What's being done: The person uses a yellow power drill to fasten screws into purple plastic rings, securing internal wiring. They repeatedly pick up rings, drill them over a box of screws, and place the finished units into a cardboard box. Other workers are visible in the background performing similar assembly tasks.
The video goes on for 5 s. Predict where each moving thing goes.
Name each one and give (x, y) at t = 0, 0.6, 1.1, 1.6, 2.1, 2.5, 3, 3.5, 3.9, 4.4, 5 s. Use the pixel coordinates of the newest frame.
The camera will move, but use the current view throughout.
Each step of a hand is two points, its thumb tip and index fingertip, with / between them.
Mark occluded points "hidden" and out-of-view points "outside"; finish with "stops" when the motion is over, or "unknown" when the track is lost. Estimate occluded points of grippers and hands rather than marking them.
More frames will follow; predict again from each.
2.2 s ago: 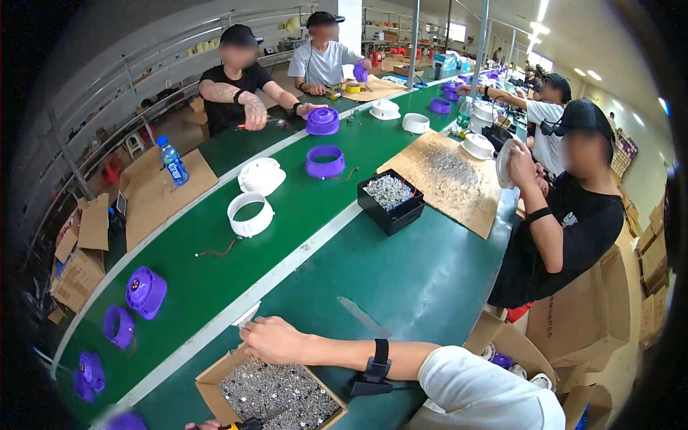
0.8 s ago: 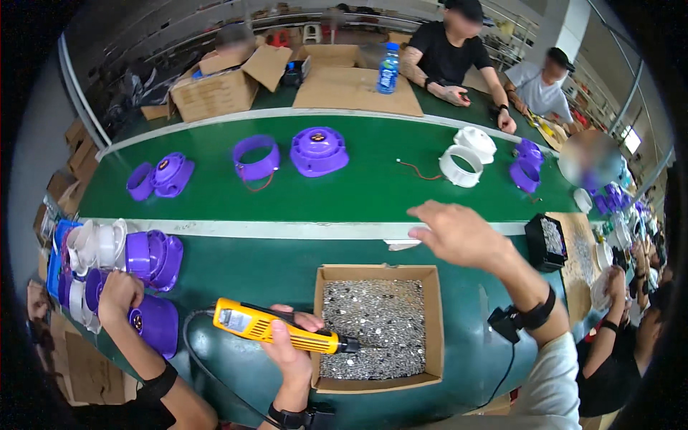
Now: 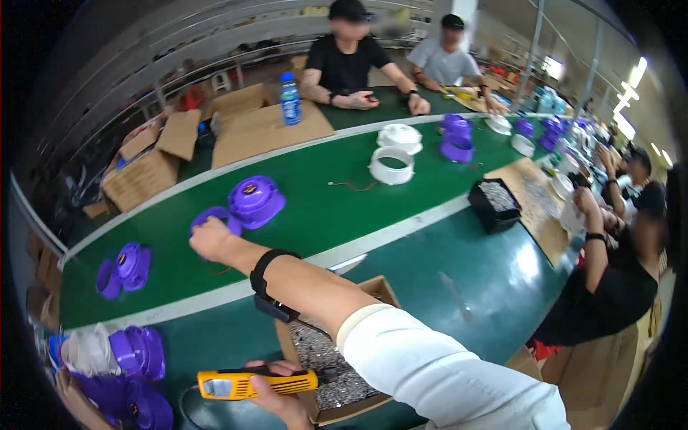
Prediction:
yellow power drill: (256, 384) (320, 399) (326, 393) (334, 383) (364, 377) (370, 366) (371, 371) (373, 373) (377, 379) (365, 390) (370, 368)
purple plastic ring with wire: (215, 225) (381, 333) (355, 338) (363, 334) stops
left hand: (253, 377)/(257, 361) outside outside/(294, 382) (348, 407)/(322, 346) (379, 404)/(342, 351) (394, 397)/(352, 344) (396, 393)/(352, 350) (396, 390)/(354, 350) (408, 404)/(359, 358) (402, 425)/(350, 366) (405, 382)/(351, 351)
right hand: (205, 247)/(205, 243) (361, 374)/(357, 364) (342, 378)/(345, 366) (369, 372)/(371, 364) (373, 370)/(375, 363) (374, 368)/(372, 364) (379, 368)/(374, 365) (380, 368)/(375, 366) (378, 367)/(383, 366) (377, 368)/(380, 367) (377, 369)/(377, 364)

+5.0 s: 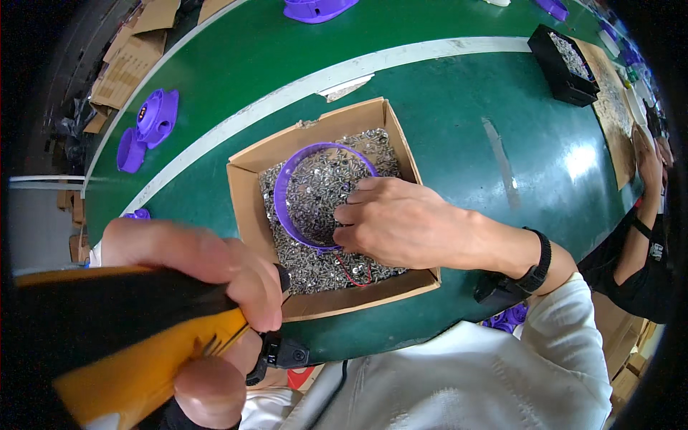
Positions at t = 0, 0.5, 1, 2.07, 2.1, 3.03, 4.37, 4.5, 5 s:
yellow power drill: (140, 328) (166, 366) (178, 371) (124, 408) (120, 414) (156, 404) (161, 307) (174, 288) (206, 251)
purple plastic ring with wire: (326, 197) (324, 198) (324, 199) (325, 198) (324, 198) (313, 180) outside stops
left hand: (181, 410)/(180, 255) outside/(164, 309) outside/(195, 286) outside/(112, 335) outside/(109, 343) unknown
right hand: (359, 246)/(363, 238) (355, 249)/(364, 239) (361, 247)/(362, 240) (348, 257)/(340, 232) (345, 258)/(335, 232) (305, 254)/(323, 235) (321, 155)/(312, 126) (323, 155)/(312, 126) (309, 117)/(298, 84)

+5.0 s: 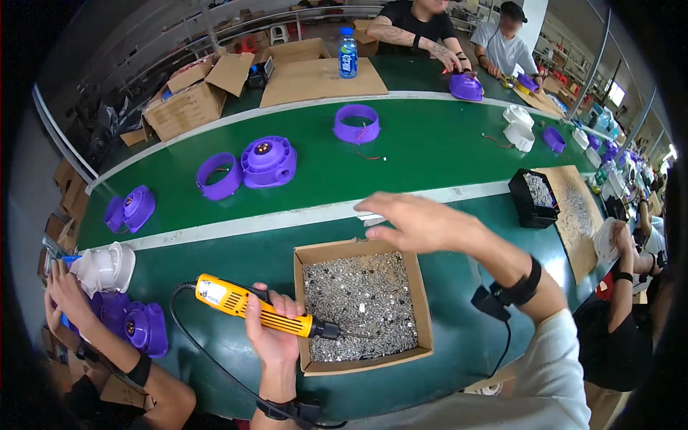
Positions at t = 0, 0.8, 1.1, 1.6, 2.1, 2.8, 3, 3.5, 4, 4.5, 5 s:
yellow power drill: (258, 307) (242, 295) (262, 305) (263, 347) (342, 303) (380, 314) (373, 324) (363, 335) (363, 337) (393, 322) (386, 330)
purple plastic ring with wire: (218, 175) (230, 183) (224, 147) (394, 265) (384, 255) (379, 250) stops
left hand: (248, 297)/(262, 288) (250, 294)/(269, 300) (246, 295)/(264, 301) (179, 371)/(221, 351) (349, 307)/(328, 240) (393, 338)/(374, 300) (400, 354)/(369, 319) (391, 359)/(374, 328) (361, 382)/(378, 367) (392, 378)/(418, 350) (419, 396)/(414, 365)
right hand: (371, 235)/(364, 208) (223, 196)/(225, 191) (234, 173)/(235, 171) (389, 300)/(389, 293) (393, 293)/(392, 287) (389, 294)/(386, 288) (388, 293)/(385, 286) stops

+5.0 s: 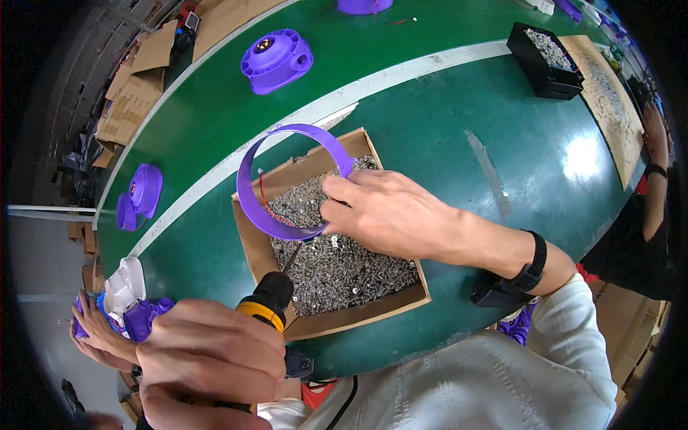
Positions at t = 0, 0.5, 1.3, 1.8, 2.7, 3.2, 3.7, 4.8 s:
yellow power drill: (231, 360) (234, 362) (238, 367) (247, 363) (190, 389) (156, 411) outside (117, 416)
purple plastic ring with wire: (295, 182) (295, 184) (296, 186) (300, 184) (286, 185) (263, 139) (265, 151) (345, 41)
left hand: outside/(263, 424) outside/(257, 423) outside/(232, 424) outside/(257, 407) outside outside outside outside
right hand: (351, 222)/(346, 212) (351, 223)/(343, 214) (350, 227)/(345, 214) (347, 228)/(347, 214) (344, 242)/(351, 215) (335, 189)/(356, 162) (321, 141)/(341, 136) (362, 58)/(362, 56)

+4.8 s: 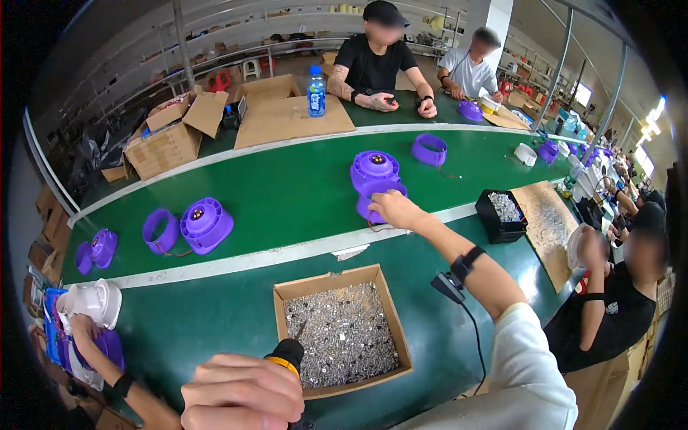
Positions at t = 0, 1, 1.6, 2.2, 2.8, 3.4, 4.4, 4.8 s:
yellow power drill: (269, 387) (198, 410) (168, 400) (159, 382) (152, 426) (275, 409) (336, 331) (343, 331)
purple plastic ring with wire: (380, 202) (370, 185) stops
purple plastic ring with wire: (161, 231) (161, 231) (161, 231) (173, 227) (216, 190) (351, 322) (355, 314) (355, 314)
purple domed plastic housing: (206, 225) (206, 225) (231, 210) (243, 162) stops
left hand: outside/(278, 426) outside outside outside/(146, 429) outside/(146, 415) (311, 425)/(285, 360) (358, 339)/(337, 304) (363, 342)/(341, 307)
right hand: (374, 209)/(373, 207) (270, 205)/(275, 199) (229, 231)/(225, 213) (200, 243)/(187, 227) (249, 211)/(252, 203) (352, 354)/(357, 348) (352, 351)/(359, 347) (356, 350)/(360, 348)

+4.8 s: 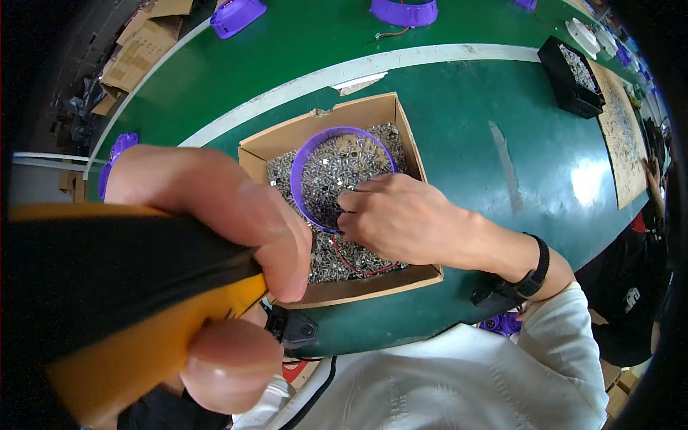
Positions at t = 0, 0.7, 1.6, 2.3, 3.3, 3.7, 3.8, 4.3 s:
yellow power drill: (134, 296) (108, 262) (175, 315) hidden hidden hidden hidden hidden
left hand: (174, 354)/(212, 188) (164, 311)/(184, 175) (238, 417)/(238, 222) unknown
right hand: (362, 233)/(370, 228) (363, 233)/(367, 227) (361, 233)/(367, 227) (339, 251)/(347, 222) (272, 56)/(295, 50) (245, 40)/(271, 46) (249, 43)/(276, 50) (241, 23)/(273, 44)

